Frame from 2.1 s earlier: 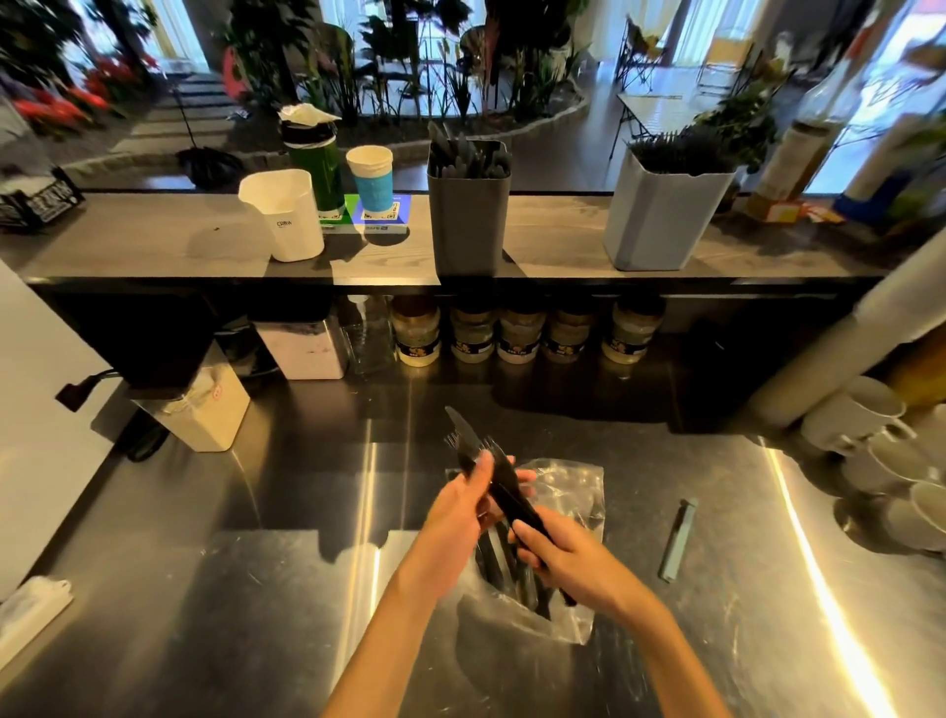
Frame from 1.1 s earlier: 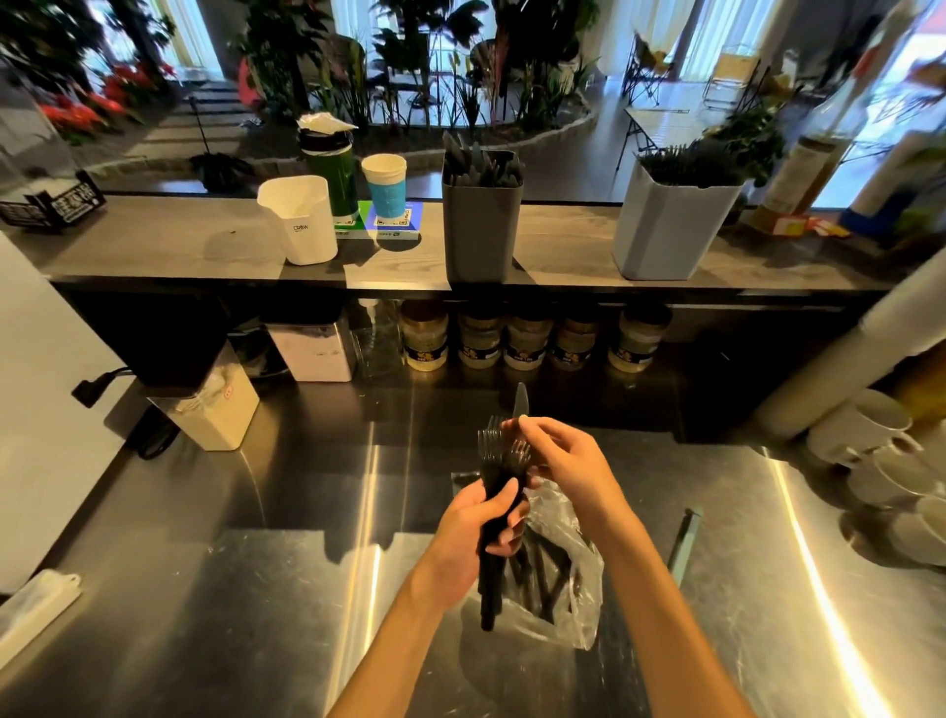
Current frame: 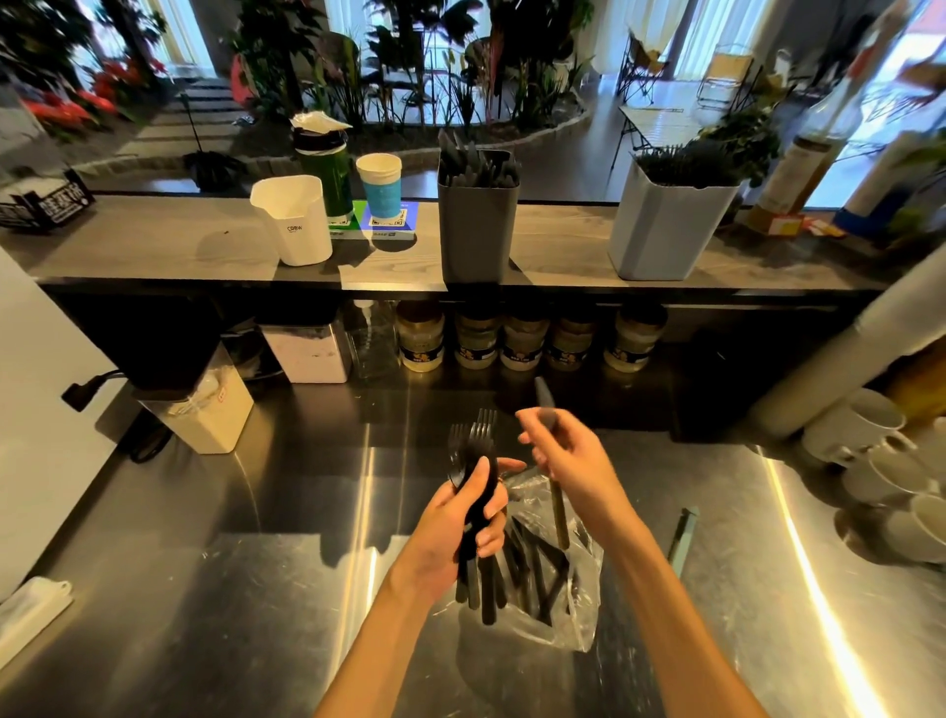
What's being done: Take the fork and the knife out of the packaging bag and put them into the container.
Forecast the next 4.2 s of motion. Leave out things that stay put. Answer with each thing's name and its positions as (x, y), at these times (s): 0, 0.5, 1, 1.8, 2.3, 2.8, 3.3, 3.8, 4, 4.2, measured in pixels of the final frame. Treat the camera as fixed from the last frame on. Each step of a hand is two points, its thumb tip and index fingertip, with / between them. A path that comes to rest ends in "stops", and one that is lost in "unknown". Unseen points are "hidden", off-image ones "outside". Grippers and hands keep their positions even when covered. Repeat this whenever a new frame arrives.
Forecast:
bunch of black plastic forks: (476, 511) (475, 488) (511, 274) (730, 55) (701, 123) (701, 136) (688, 160) hidden hidden hidden
black plastic knife: (553, 462) (526, 436) (555, 263) outside (736, 98) (747, 103) (735, 98) (722, 94) (633, 57) (531, 81)
left hand: (492, 466)/(524, 473) (533, 492)/(519, 493) (533, 313)/(534, 307) (755, 66)/(730, 66) (701, 153)/(686, 147) (677, 126)/(698, 99) (668, 152)/(679, 141) (625, 113)/(666, 95) (578, 72)/(619, 49) (510, 71)/(527, 52)
right hand: (525, 420)/(519, 418) (476, 445)/(474, 421) (498, 264)/(494, 256) (727, 23)/(735, 6) (691, 113)/(698, 103) (709, 116)/(729, 83) (705, 153)/(708, 148) (725, 44)/(702, 65) (654, 31)/(654, 11) (562, 55)/(560, 35)

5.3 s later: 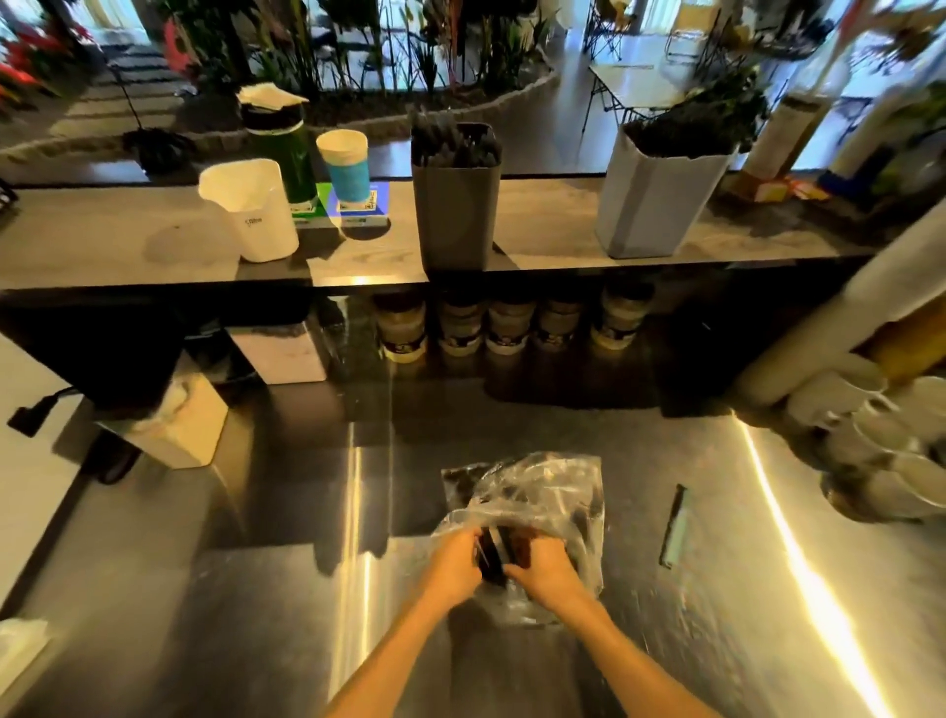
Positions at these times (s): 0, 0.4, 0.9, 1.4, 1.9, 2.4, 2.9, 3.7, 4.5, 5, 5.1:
clear plastic bag: (529, 530) (525, 533) (527, 534) (525, 545) (531, 557) stops
bunch of black plastic knives: (494, 554) (488, 549) (524, 555) (551, 536) (510, 503) (503, 502) (486, 492) (571, 360) (576, 163) (550, 160) (543, 155)
black plastic fork: hidden hidden hidden hidden hidden (475, 505) (480, 493) (581, 347) (712, 65) hidden hidden
left hand: (473, 560)/(491, 540) (459, 554)/(472, 529) (466, 549)/(477, 525) (453, 496)/(464, 509) (513, 486)/(524, 473) (495, 477)/(521, 473) (490, 450)/(509, 459) (590, 381)/(581, 399) (586, 164)/(591, 203) (568, 131)/(583, 166) (565, 126)/(579, 161)
right hand: (503, 574)/(516, 543) (486, 569)/(501, 543) (516, 559)/(521, 562) (568, 557)/(571, 574) (518, 521)/(499, 548) (515, 522)/(490, 554) (510, 498)/(500, 513) (586, 328)/(582, 326) (758, 5)/(762, 5) (616, 37)/(599, 16) (587, 37)/(559, 24)

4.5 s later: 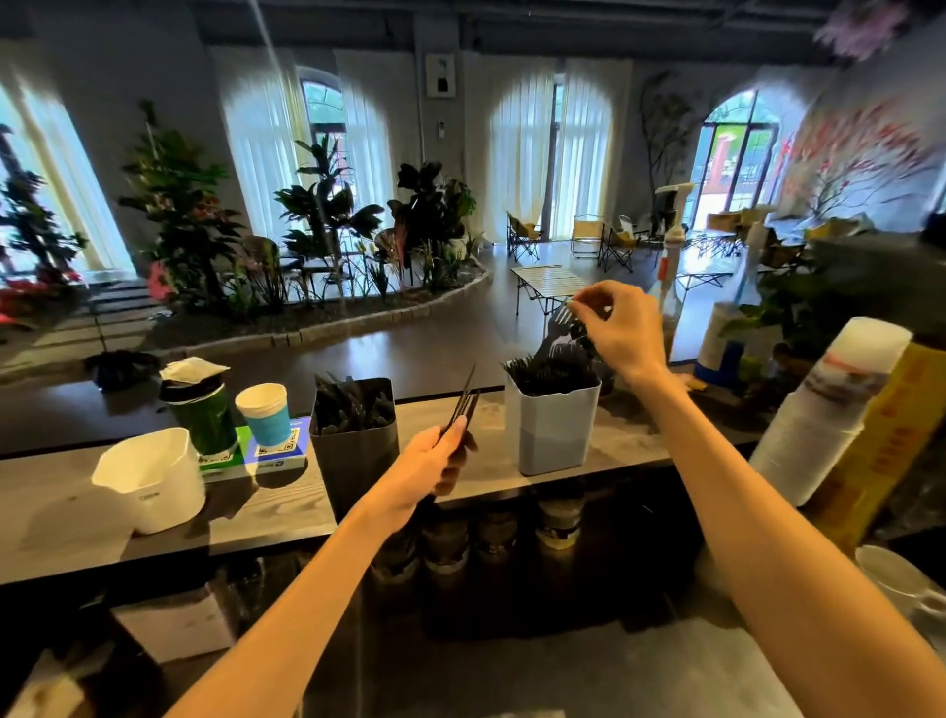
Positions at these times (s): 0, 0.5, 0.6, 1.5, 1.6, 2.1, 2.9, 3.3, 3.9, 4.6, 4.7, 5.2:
bunch of black plastic knives: (451, 429) (420, 438) (413, 435) (366, 349) (365, 365) (345, 404) hidden hidden hidden hidden hidden hidden
left hand: (464, 423)/(476, 453) (438, 406)/(459, 430) (433, 404)/(453, 428) (313, 375)/(336, 353) (312, 387)/(331, 364) (317, 386)/(326, 374) (384, 704)/outside outside outside outside outside outside
right hand: (572, 301)/(577, 298) (469, 330)/(455, 315) (440, 338)/(421, 326) (385, 305)/(381, 292) (378, 332)/(373, 320) (362, 384)/(358, 364) outside outside outside outside outside outside

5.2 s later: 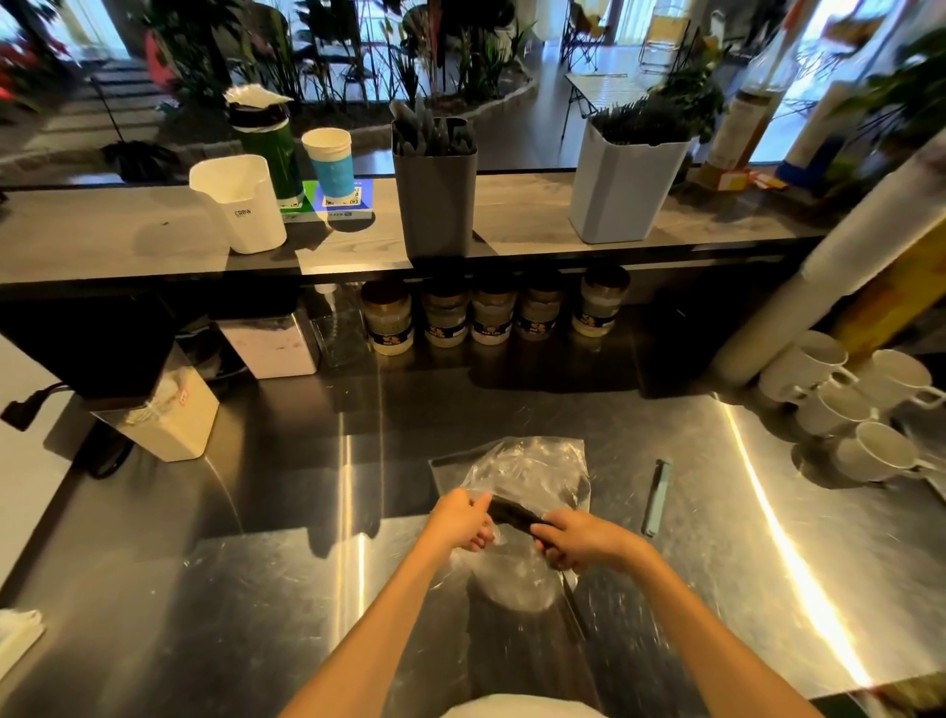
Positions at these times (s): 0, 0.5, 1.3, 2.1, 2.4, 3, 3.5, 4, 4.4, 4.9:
bunch of black plastic cutlery: (514, 515) (499, 543) (474, 513) (471, 418) (470, 418) (471, 405) (476, 385) (446, 326) (364, 226) (340, 82)
black plastic fork: hidden (548, 553) (559, 550) (537, 440) (531, 393) (489, 427) hidden hidden hidden hidden
few black plastic knives: hidden hidden hidden hidden hidden hidden (491, 359) (472, 309) (458, 204) (468, 21)
left hand: (487, 493)/(490, 523) (502, 522)/(514, 524) (499, 512)/(507, 537) (474, 398)/(505, 403) (470, 393)/(504, 400) (494, 389)/(508, 405) (486, 365)/(526, 387) (453, 317)/(492, 350) (386, 218)/(434, 232) (363, 69)/(393, 102)
right hand: (534, 528)/(537, 548) (517, 566)/(523, 563) (564, 568)/(571, 580) (530, 449)/(519, 456) (520, 429)/(515, 430) (480, 463)/(486, 457) (499, 349)/(490, 349) (476, 299)/(473, 296) (476, 158)/(479, 156) outside

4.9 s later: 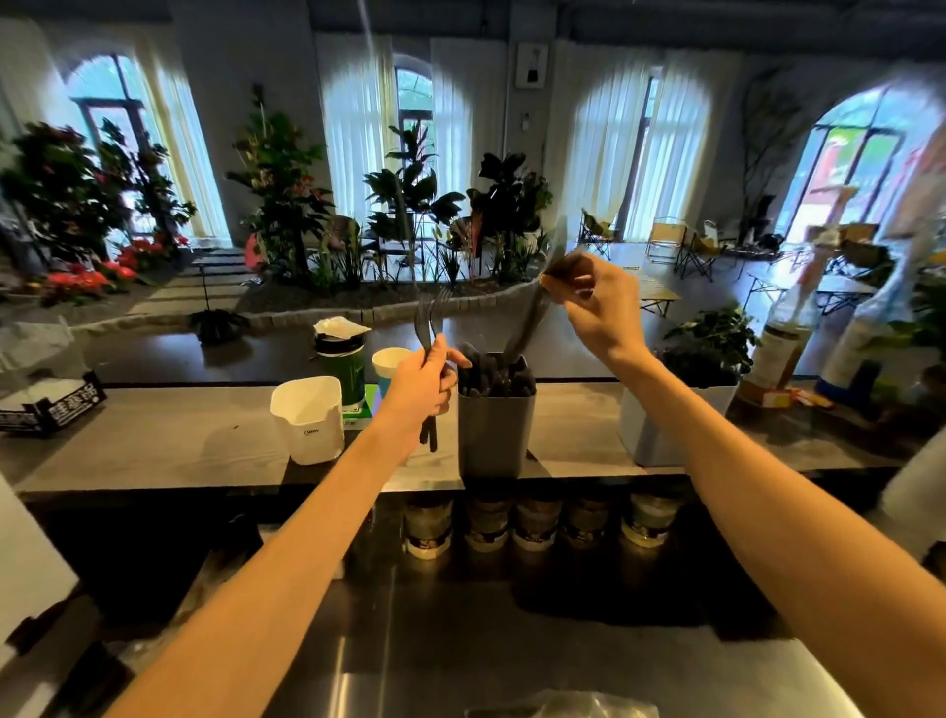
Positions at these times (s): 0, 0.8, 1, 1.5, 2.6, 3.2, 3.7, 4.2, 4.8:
clear plastic bag: (573, 706) (573, 706) (573, 706) (573, 706) (573, 706) outside outside outside outside
bunch of black plastic cutlery: (429, 370) (564, 361) (678, 304) (677, 360) hidden hidden hidden hidden hidden
left hand: (443, 342)/(468, 369) (608, 382)/(601, 395) (645, 363)/(641, 345) (653, 354)/(663, 327) outside outside/(617, 707) outside/(604, 715) outside/(562, 701) outside/(507, 665)
right hand: (545, 284)/(548, 279) (581, 325)/(569, 317) (704, 261)/(700, 243) (689, 339)/(680, 333) outside outside outside outside outside/(552, 709)

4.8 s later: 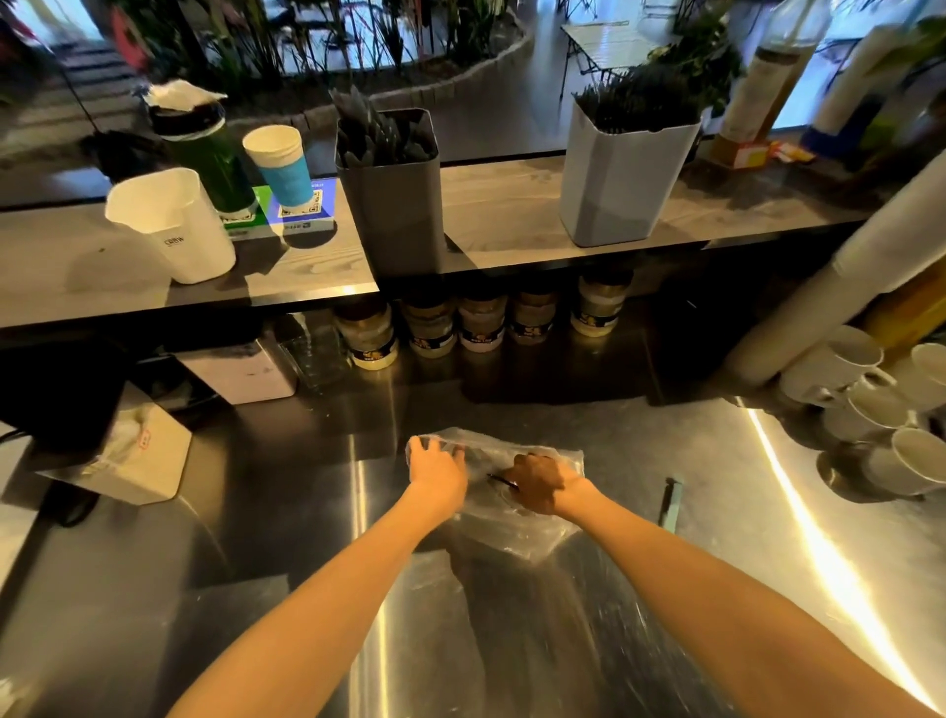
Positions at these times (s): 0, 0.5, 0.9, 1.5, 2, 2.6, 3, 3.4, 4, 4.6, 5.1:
clear plastic bag: (500, 489) (501, 481) (495, 492) (500, 503) (492, 512) (502, 534) (493, 557) (493, 557) (493, 557) (493, 557) hidden
black plastic knife: hidden hidden hidden (481, 485) (483, 495) (489, 510) (475, 476) (424, 419) (378, 317) (457, 59) (505, 35)
black plastic fork: (510, 481) (500, 475) (499, 472) (505, 477) (520, 491) (524, 505) (524, 486) (520, 444) (468, 278) (505, 237) outside
left hand: (447, 484)/(448, 445) (459, 473)/(456, 440) (475, 479)/(463, 451) (459, 489)/(468, 461) (420, 484)/(417, 457) (455, 505)/(455, 495) (477, 500)/(474, 474) (429, 419)/(431, 419) (384, 286)/(417, 308) (472, 142)/(456, 140) (489, 90)/(507, 106)
right hand: (506, 484)/(490, 473) (500, 471)/(501, 463) (498, 463)/(502, 459) (501, 476)/(506, 470) (514, 501)/(521, 489) (525, 505)/(521, 499) (512, 499)/(516, 498) (526, 416)/(526, 411) (508, 241)/(501, 250) (473, 200)/(478, 186) outside

